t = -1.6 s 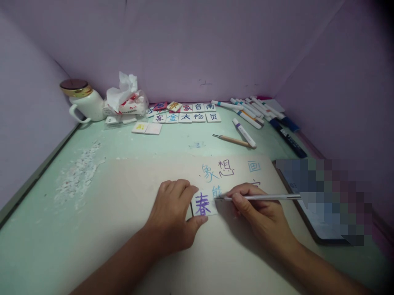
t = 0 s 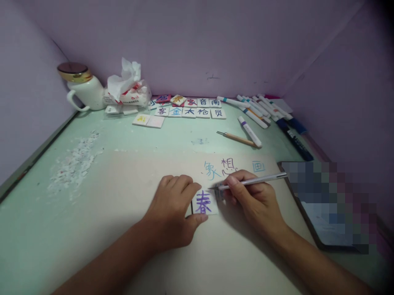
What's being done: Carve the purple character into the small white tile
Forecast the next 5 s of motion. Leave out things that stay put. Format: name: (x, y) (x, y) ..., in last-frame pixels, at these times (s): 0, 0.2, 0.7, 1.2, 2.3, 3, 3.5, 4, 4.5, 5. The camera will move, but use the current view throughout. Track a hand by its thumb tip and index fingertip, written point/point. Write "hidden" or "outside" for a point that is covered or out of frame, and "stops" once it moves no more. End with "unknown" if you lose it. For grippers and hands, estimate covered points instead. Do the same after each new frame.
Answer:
silver craft knife: (249, 182) (246, 183) (244, 185) (244, 185) (246, 179) (245, 179) (247, 178) (249, 178) (252, 181) (263, 206)
left hand: (200, 211)/(202, 192) (201, 212)/(202, 193) (201, 212)/(203, 193) (202, 212)/(203, 193) (204, 211)/(201, 193) (206, 211)/(201, 191) (207, 211)/(202, 191) (207, 211)/(202, 192) (205, 211)/(202, 192) (204, 213)/(201, 201)
right hand: (227, 179)/(227, 192) (225, 182)/(224, 194) (222, 185)/(220, 195) (221, 186)/(219, 197) (220, 183)/(222, 195) (220, 183)/(222, 195) (223, 183)/(224, 193) (225, 181)/(225, 193) (225, 183)/(228, 196) (226, 192)/(232, 208)

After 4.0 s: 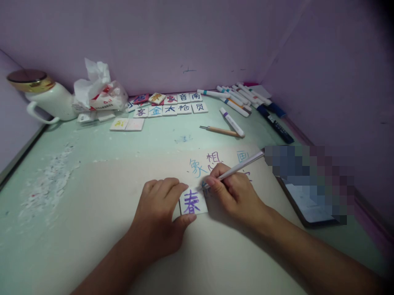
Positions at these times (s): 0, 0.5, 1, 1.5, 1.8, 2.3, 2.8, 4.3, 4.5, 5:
silver craft knife: (231, 171) (234, 174) (246, 198) (246, 198) (246, 199) (243, 189) (240, 192) (243, 195) (243, 194) (244, 191)
left hand: (195, 211)/(189, 192) (194, 211)/(188, 192) (193, 213)/(189, 202) (192, 212)/(189, 206) (193, 211)/(189, 202) (189, 214)/(192, 190) (186, 214)/(195, 192) (187, 212)/(195, 193) stops
right hand: (209, 178)/(211, 190) (209, 180)/(214, 192) (211, 190)/(218, 205) (211, 190)/(217, 206) (211, 190)/(217, 205) (218, 192)/(216, 198) (213, 194)/(211, 201) (211, 196)/(215, 206) (211, 196)/(216, 206) (214, 195)/(219, 204)

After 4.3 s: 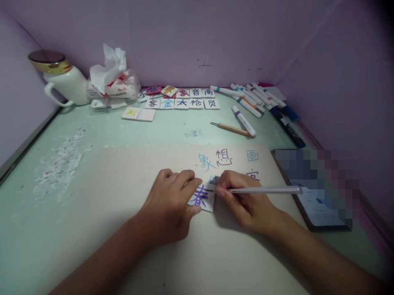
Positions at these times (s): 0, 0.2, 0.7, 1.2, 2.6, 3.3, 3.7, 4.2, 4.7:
silver craft knife: (254, 190) (254, 190) (255, 187) (251, 182) (236, 186) (242, 190) (243, 188) (240, 183) (237, 174)
left hand: (194, 203)/(203, 186) (194, 203)/(203, 185) (196, 203)/(203, 186) (196, 203)/(202, 185) (199, 207)/(194, 186) stops
right hand: (221, 189)/(224, 199) (221, 189)/(225, 199) (224, 189)/(228, 197) (226, 185)/(232, 195) (210, 188)/(211, 193) (207, 190)/(212, 197) (209, 190)/(213, 197) (212, 187)/(216, 194) (216, 175)/(217, 185)

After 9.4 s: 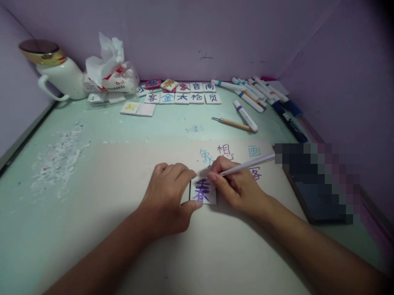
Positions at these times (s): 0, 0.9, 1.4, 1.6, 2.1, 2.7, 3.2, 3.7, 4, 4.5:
silver craft knife: (241, 167) (245, 165) (244, 167) (245, 167) (244, 166) (243, 164) (244, 167) (242, 169) (244, 168) (246, 178)

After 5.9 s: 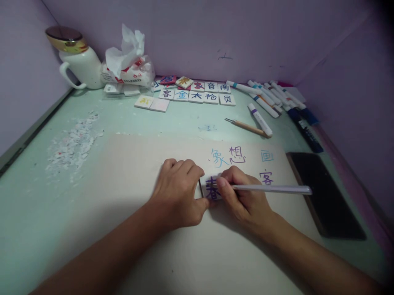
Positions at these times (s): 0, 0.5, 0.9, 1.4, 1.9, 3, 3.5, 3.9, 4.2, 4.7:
silver craft knife: (262, 188) (269, 173) (271, 180) (267, 185) (268, 190) (269, 199) (273, 189) (267, 192) (266, 196) (264, 209)
right hand: (220, 180)/(224, 193) (233, 168)/(234, 182) (229, 173)/(232, 184) (226, 175)/(229, 186) (223, 177)/(228, 188) (224, 180)/(228, 193) (228, 177)/(228, 186) (222, 178)/(226, 188) (222, 179)/(225, 190) (220, 184)/(223, 196)

